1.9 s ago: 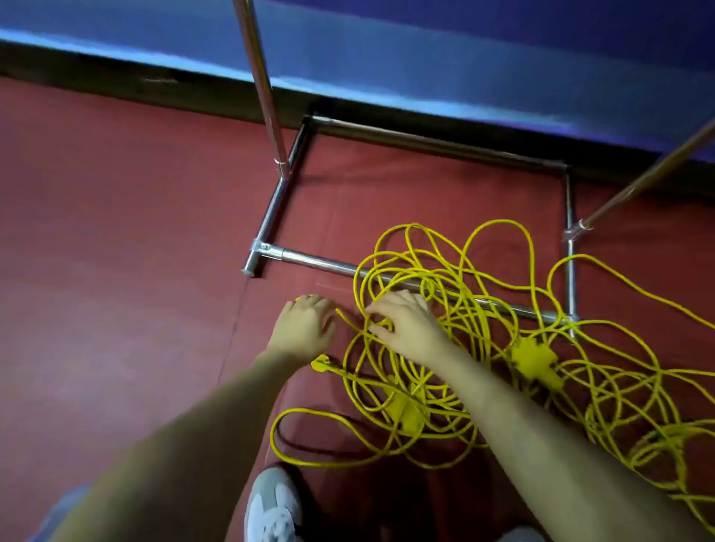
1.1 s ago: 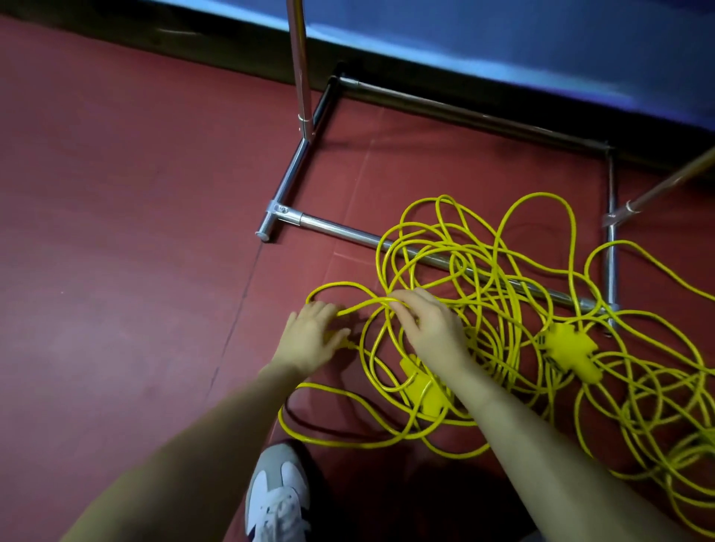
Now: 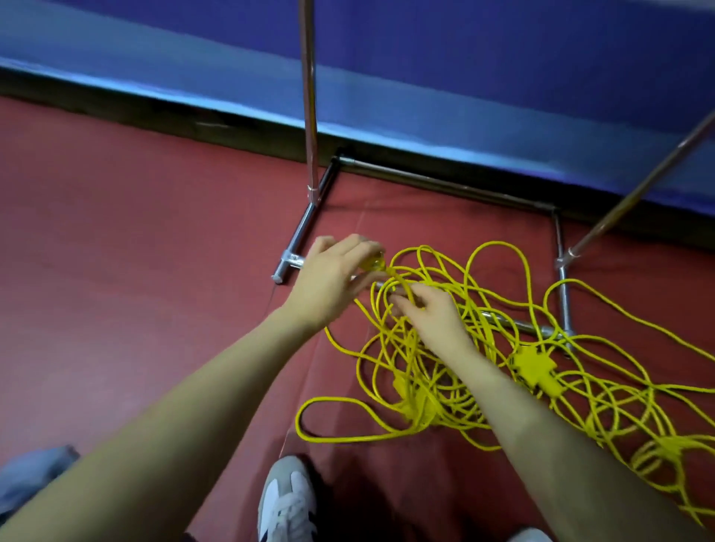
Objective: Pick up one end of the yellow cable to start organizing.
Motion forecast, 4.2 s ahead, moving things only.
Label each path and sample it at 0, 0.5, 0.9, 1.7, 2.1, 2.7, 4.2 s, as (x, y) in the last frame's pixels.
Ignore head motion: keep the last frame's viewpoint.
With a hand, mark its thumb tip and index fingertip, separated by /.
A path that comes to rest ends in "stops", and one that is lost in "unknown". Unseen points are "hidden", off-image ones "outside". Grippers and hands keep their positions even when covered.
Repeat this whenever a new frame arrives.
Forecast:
yellow extension cable: (430, 363) (499, 367) (515, 366) (510, 378) (492, 377) (474, 403) (474, 419)
left hand: (385, 269)/(380, 250) (472, 183)/(459, 160) (511, 114)/(516, 141) (474, 118)/(489, 148) (378, 136)/(388, 166) (377, 112)/(403, 143) (393, 167)/(394, 209)
right hand: (390, 301)/(389, 300) (543, 188)/(541, 180) (548, 185)/(549, 180) (514, 186)/(506, 186) (523, 181)/(518, 182) (455, 226)/(445, 239) (445, 172)/(436, 181)

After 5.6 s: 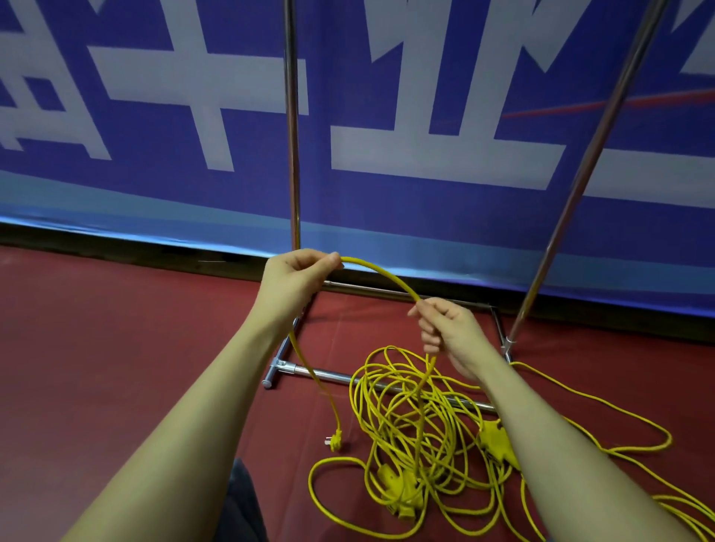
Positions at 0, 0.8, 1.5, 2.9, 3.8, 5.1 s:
yellow extension cable: (419, 425) (415, 395) (412, 390) (400, 408) (391, 389) (429, 375)
left hand: (335, 254)/(341, 269) (355, 233)/(370, 246) (361, 255)/(366, 266) (310, 242)/(311, 243) (321, 237)/(325, 248) (358, 255)/(367, 264)
right hand: (416, 302)/(410, 316) (410, 299)/(407, 309) (382, 266)/(381, 281) (380, 302)/(372, 315) (370, 289)/(363, 304) (433, 279)/(425, 289)

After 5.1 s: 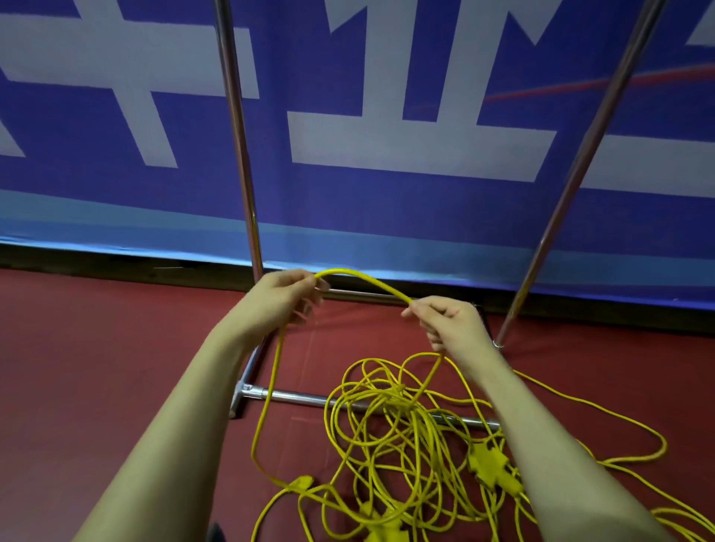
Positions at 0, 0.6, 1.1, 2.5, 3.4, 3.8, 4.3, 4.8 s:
yellow extension cable: (411, 430) (416, 447) (435, 469) (419, 466) (433, 477) (445, 486) (440, 486) (436, 489)
left hand: (319, 279)/(330, 290) (361, 273)/(373, 291) (330, 299)/(345, 305) (324, 275)/(344, 283) (351, 269)/(357, 285) (370, 308)/(373, 334) (337, 258)/(351, 283) (362, 305)/(364, 317)
right hand: (412, 303)/(403, 317) (403, 322)/(395, 333) (435, 307)/(417, 315) (425, 283)/(420, 300) (419, 338)/(414, 364) (421, 298)/(431, 331) (409, 334)/(409, 348) (405, 323)/(400, 339)

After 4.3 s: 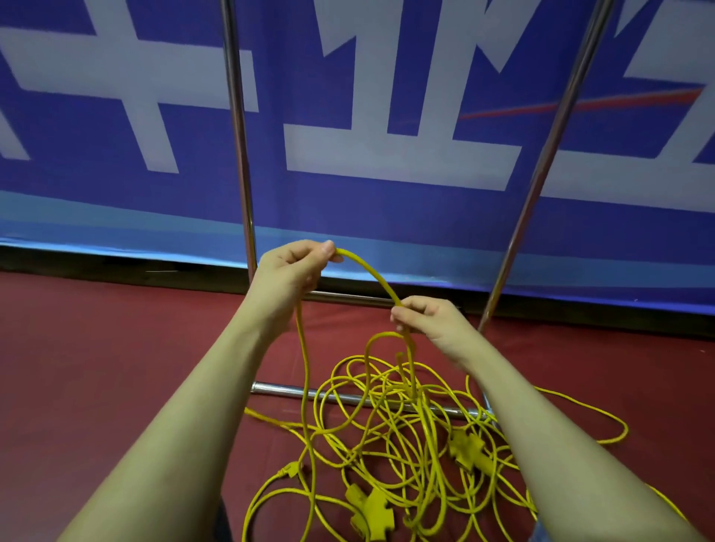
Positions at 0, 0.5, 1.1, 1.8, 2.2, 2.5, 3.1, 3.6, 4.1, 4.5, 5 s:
yellow extension cable: (416, 430) (412, 433) (394, 429) (391, 431) (393, 429) (387, 428) (389, 432) (384, 435) (393, 427) (376, 424) (391, 426)
left hand: (331, 241)/(342, 260) (351, 282)/(353, 292) (309, 251)/(317, 266) (325, 253)/(330, 266) (343, 275)/(345, 281) (314, 252)/(314, 264) (337, 280)/(332, 286) (330, 246)/(337, 251) (317, 271)/(327, 284) (332, 254)/(332, 263) (305, 279)/(315, 283)
right hand: (392, 311)/(391, 322) (388, 299)/(383, 311) (375, 319)/(370, 315) (368, 326)/(363, 310) (382, 304)/(372, 295) (393, 292)/(392, 292) (398, 292)/(419, 306) (373, 333)/(371, 305) (381, 282)/(367, 287) (362, 298)/(357, 312) (375, 303)/(362, 314)

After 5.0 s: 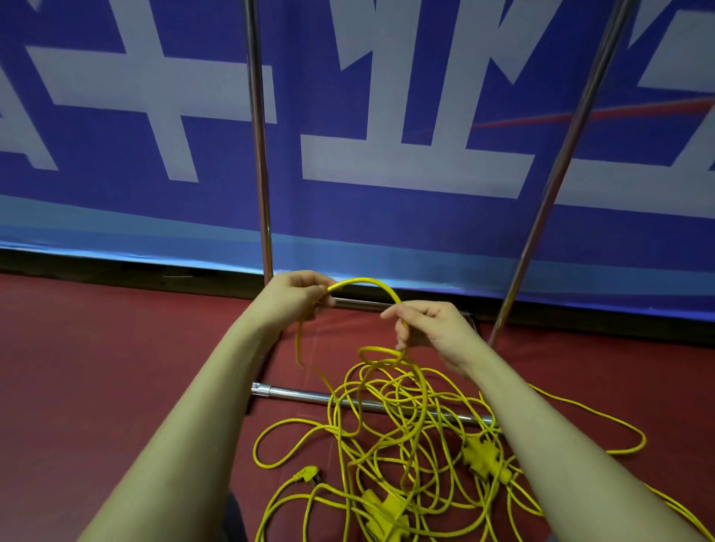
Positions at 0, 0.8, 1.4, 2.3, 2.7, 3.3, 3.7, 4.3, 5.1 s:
yellow extension cable: (411, 430) (402, 431) (401, 431) (404, 432) (404, 432) (398, 433) (399, 434) (399, 435) (392, 439)
left hand: (326, 286)/(337, 289) (340, 241)/(353, 254) (329, 278)/(339, 271) (356, 270)/(359, 272) (340, 261)/(345, 264) (319, 243)/(328, 246) (313, 279)/(324, 285) (321, 261)/(323, 267) (321, 271)/(320, 285)
right hand: (394, 309)/(382, 320) (372, 315)/(366, 317) (389, 296)/(379, 308) (386, 328)/(376, 328) (413, 309)/(409, 317) (366, 323)/(353, 333) (409, 270)/(391, 282) (390, 302)/(386, 326) (361, 323)/(366, 339)

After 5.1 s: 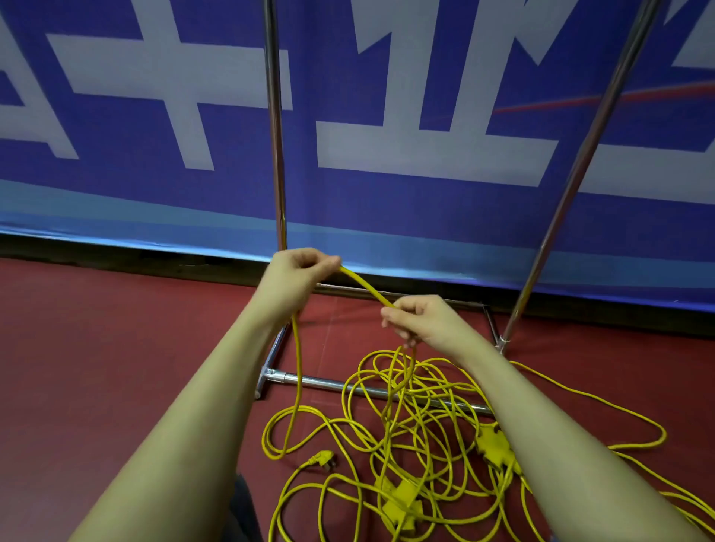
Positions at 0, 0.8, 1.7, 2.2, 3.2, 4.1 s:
yellow extension cable: (411, 425) (422, 428) (425, 428) (423, 428) stops
left hand: (340, 257)/(340, 271) (374, 264)/(375, 280) (364, 279)/(363, 304) (321, 260)/(326, 265) (302, 252)/(312, 263) (326, 267)/(327, 291)
right hand: (380, 310)/(384, 326) (401, 284)/(399, 293) (391, 293)/(385, 315) (416, 302)/(411, 308) (407, 293)/(397, 306) (409, 296)/(400, 304)

